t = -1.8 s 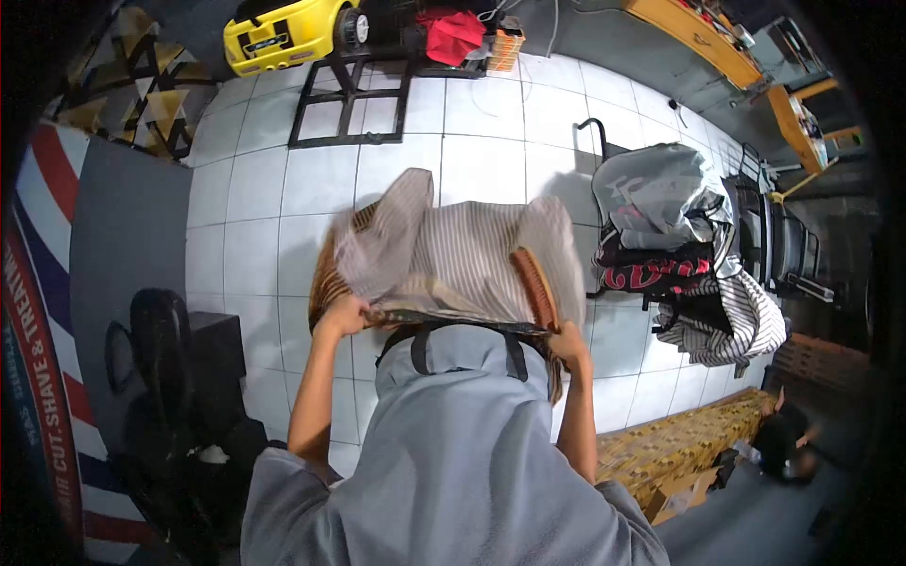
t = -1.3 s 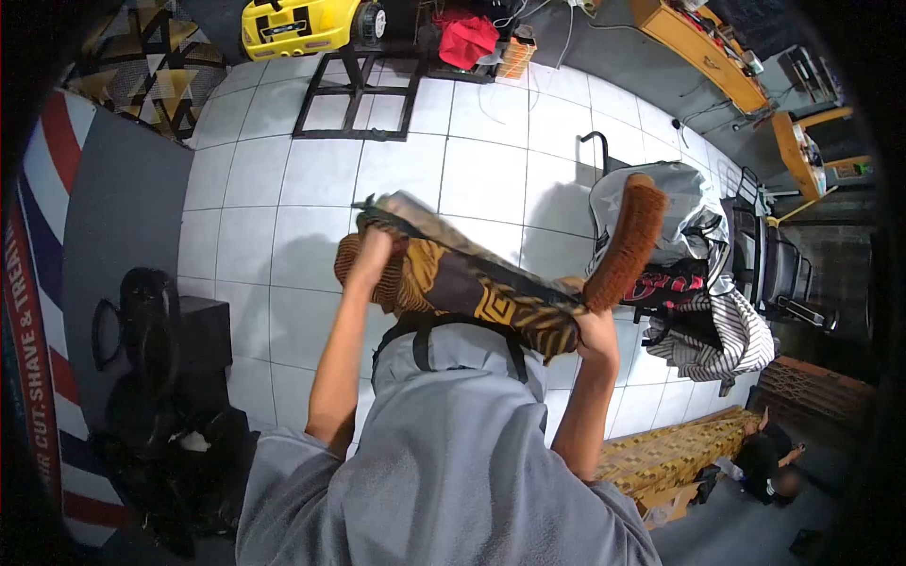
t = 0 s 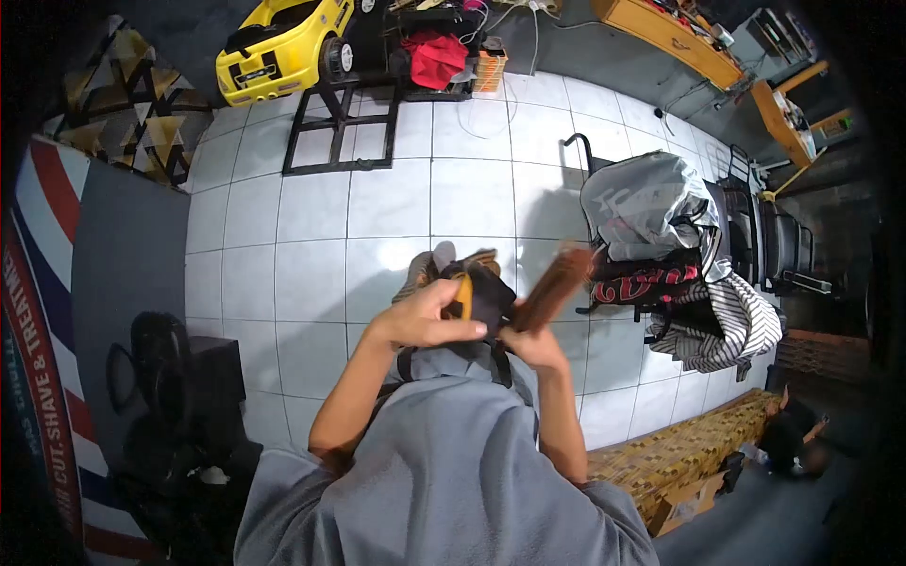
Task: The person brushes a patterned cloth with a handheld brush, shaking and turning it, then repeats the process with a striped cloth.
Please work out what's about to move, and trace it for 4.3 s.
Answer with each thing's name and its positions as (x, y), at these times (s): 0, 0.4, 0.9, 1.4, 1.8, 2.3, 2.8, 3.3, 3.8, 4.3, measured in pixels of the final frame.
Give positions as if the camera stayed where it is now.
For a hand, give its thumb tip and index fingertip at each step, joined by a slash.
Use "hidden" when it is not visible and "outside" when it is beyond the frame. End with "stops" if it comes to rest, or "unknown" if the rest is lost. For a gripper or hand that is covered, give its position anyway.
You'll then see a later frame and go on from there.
black and gold patterned cape: (474, 290) (460, 291) (457, 265) (490, 279) (451, 302) (445, 308) (459, 267) (458, 306) (488, 322) (506, 283)
wooden brush with brown bristles: (552, 290) (605, 287) (632, 291) (627, 283) (520, 345) (550, 319) (664, 256) (557, 341) (626, 300) (604, 269)
left hand: (476, 325)/(486, 306) (390, 284)/(399, 259) (362, 216)/(373, 196) (395, 248)/(403, 227) (349, 320)/(356, 300) (337, 290)/(339, 275) (352, 240)/(346, 211) (353, 349)/(362, 331) (364, 294)/(371, 286) (390, 299)/(393, 290)
right hand: (499, 330)/(496, 294) (553, 292)/(552, 275) (577, 279)/(575, 268) (600, 298)/(609, 277) (525, 378)/(532, 373) (545, 354)/(549, 345) (623, 274)/(619, 275) (553, 379)/(567, 384) (604, 344)/(610, 334) (612, 309)/(617, 304)

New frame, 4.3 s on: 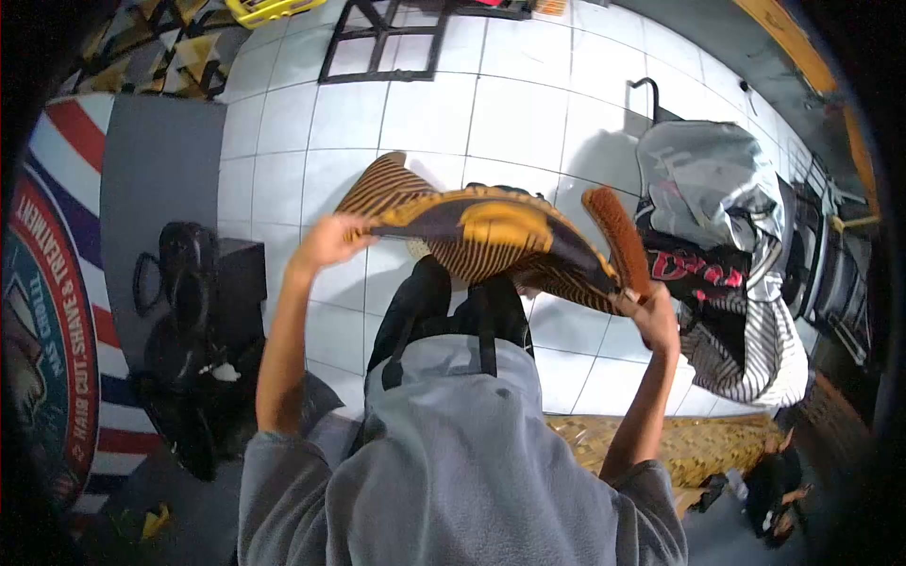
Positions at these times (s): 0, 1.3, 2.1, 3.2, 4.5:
black and gold patterned cape: (488, 238) (195, 499) (200, 449) outside outside
wooden brush with brown bristles: (620, 248) (167, 348) (206, 383) (246, 526) outside
left hand: (359, 236)/(364, 226) (243, 450)/(240, 447) (270, 447)/(270, 448) (279, 545)/(273, 544) outside
right hand: (615, 300)/(625, 296) (204, 368)/(202, 363) (202, 388)/(208, 378) (235, 520)/(241, 518) outside

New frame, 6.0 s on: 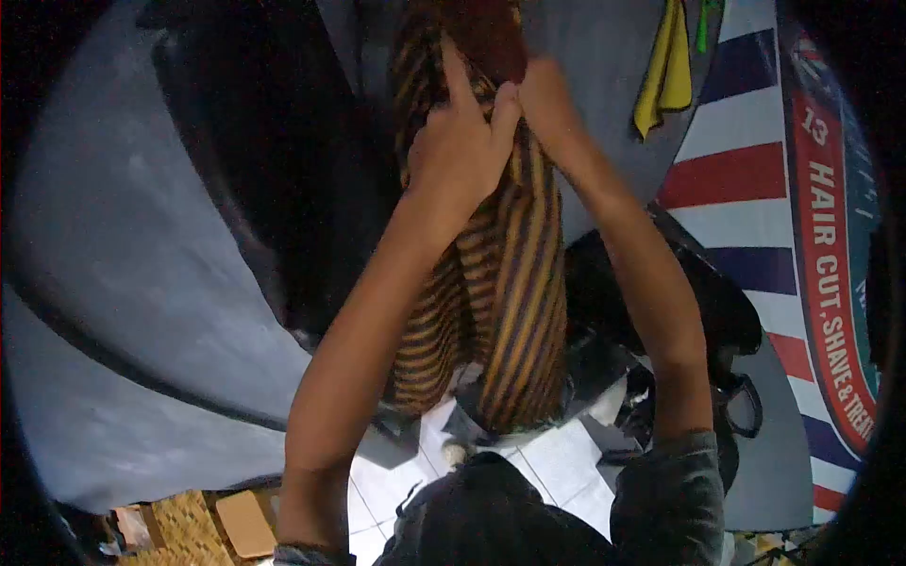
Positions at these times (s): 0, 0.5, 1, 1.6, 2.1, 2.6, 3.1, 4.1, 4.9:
black and gold patterned cape: (488, 262) (454, 238) (449, 231) (492, 236) (490, 271) stops
wooden brush with brown bristles: (488, 35) (448, 213) (454, 290) (474, 352) (386, 465) outside outside hidden hidden
left hand: (511, 96)/(441, 56) (477, 255)/(443, 232) (470, 319)/(443, 298) (481, 380)/(455, 353) (390, 534)/(364, 525) outside outside unknown
right hand: (490, 80)/(489, 60) (479, 236)/(484, 201) (474, 288)/(479, 265) (461, 373)/(462, 352) (381, 494)/(369, 479) outside outside unknown

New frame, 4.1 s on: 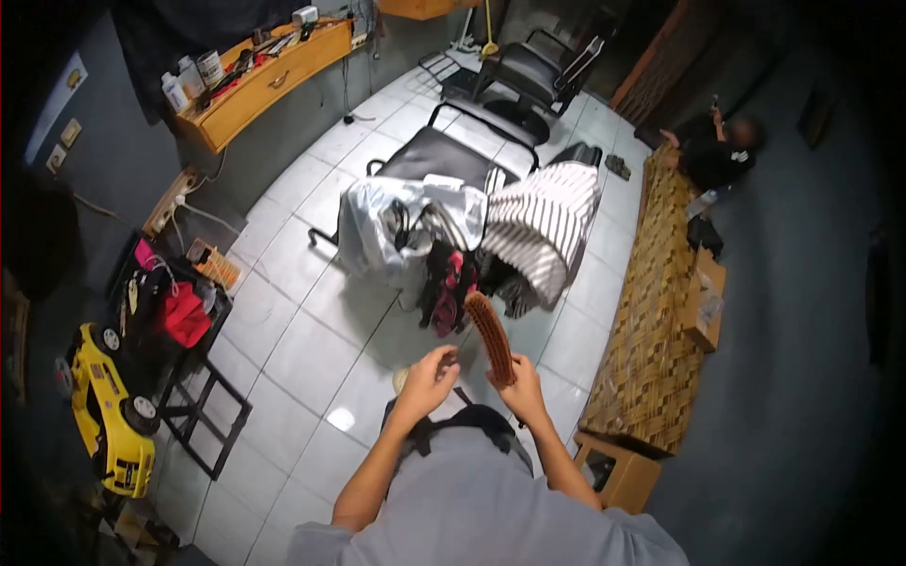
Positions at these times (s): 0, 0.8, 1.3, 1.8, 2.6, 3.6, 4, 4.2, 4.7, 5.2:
wooden brush with brown bristles: (491, 341) (573, 168) (576, 176) (597, 238) (586, 420) (298, 333) (310, 424) (315, 431) (319, 379) (362, 331)
white striped cape with black collar: (541, 229) (532, 243) (526, 248) (517, 270) (488, 444) (340, 420) (330, 420) (329, 428) (369, 419) (352, 449)
left hand: (457, 370)/(455, 351) (533, 208)/(510, 197) (563, 202)/(553, 189) (591, 290)/(568, 252) (554, 490)/(540, 487) (323, 504)/(323, 498) (311, 466)/(310, 462) (328, 452)/(323, 441) (334, 492)/(311, 479) (294, 552)/(263, 547)
right hand: (492, 375)/(497, 363) (573, 194)/(579, 166) (589, 199)/(585, 175) (600, 276)/(587, 258) (597, 449)/(577, 434) (318, 385)/(321, 376) (343, 463)/(336, 451) (348, 461)/(340, 456) (351, 407)/(338, 389) (392, 357)/(369, 353)

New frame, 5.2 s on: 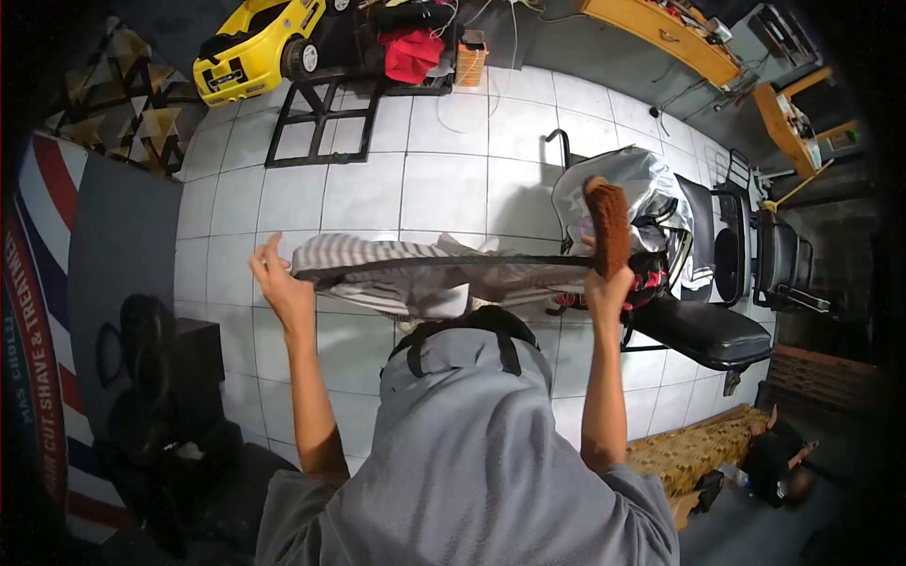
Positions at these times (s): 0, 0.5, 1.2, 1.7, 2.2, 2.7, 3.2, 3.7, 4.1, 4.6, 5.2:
wooden brush with brown bristles: (609, 231) (555, 326) (695, 155) (538, 322) (568, 268) (528, 241) (380, 308) (449, 272) (420, 279) (523, 159) (533, 195)
white striped cape with black collar: (432, 276) (445, 283) (433, 206) (445, 229) (455, 261) (427, 263) (393, 265) (379, 276) (406, 275) (460, 275) (507, 267)
left hand: (298, 275)/(286, 236) (366, 361)/(364, 346) (258, 166)/(241, 133) (382, 361)/(378, 360) (370, 296)/(365, 279) (390, 283)/(386, 302) (409, 314)/(422, 308) (412, 345)/(410, 339) (421, 363)/(399, 353) (411, 317)/(403, 300) (490, 260)/(500, 265)
right hand: (597, 270)/(591, 246) (550, 361)/(548, 361) (642, 180)/(652, 165) (548, 351)/(550, 345) (569, 310)/(570, 296) (516, 302)/(503, 284) (412, 350)/(419, 312) (432, 318)/(448, 304) (431, 322)/(431, 298) (510, 217)/(514, 195) (552, 232)/(546, 232)

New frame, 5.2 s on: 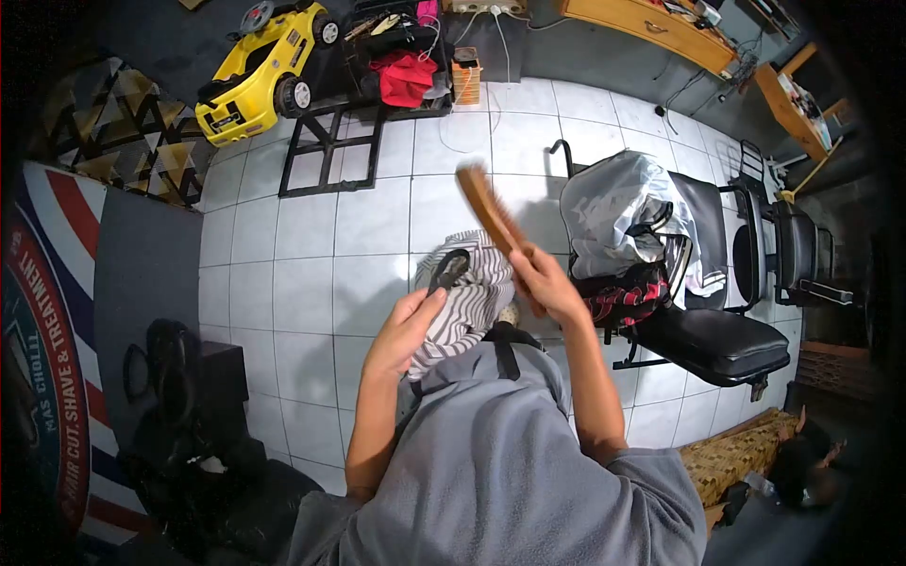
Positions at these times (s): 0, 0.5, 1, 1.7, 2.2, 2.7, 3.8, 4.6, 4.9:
wooden brush with brown bristles: (494, 219) (538, 196) (490, 273) (493, 310) (487, 270) (475, 202) hidden (418, 282) (474, 294)
white striped cape with black collar: (460, 297) (452, 286) (393, 317) (346, 321) (368, 300) (380, 297) (374, 272) (367, 256) (357, 275)
left hand: (440, 292)/(456, 295) (438, 252)/(453, 261) (349, 261)/(370, 249) (297, 254)/(308, 252) (346, 236)/(352, 237) (353, 246)/(357, 243) (333, 217)/(341, 187) (306, 204)/(307, 180) (283, 209)/(291, 185)
right hand: (514, 257)/(513, 256) (524, 251)/(502, 270) (498, 290)/(502, 294) (493, 312)/(501, 318) (428, 292)/(429, 306) (492, 256)/(485, 286) (434, 305)/(441, 326) (432, 308)/(440, 318) (490, 310)/(503, 321)

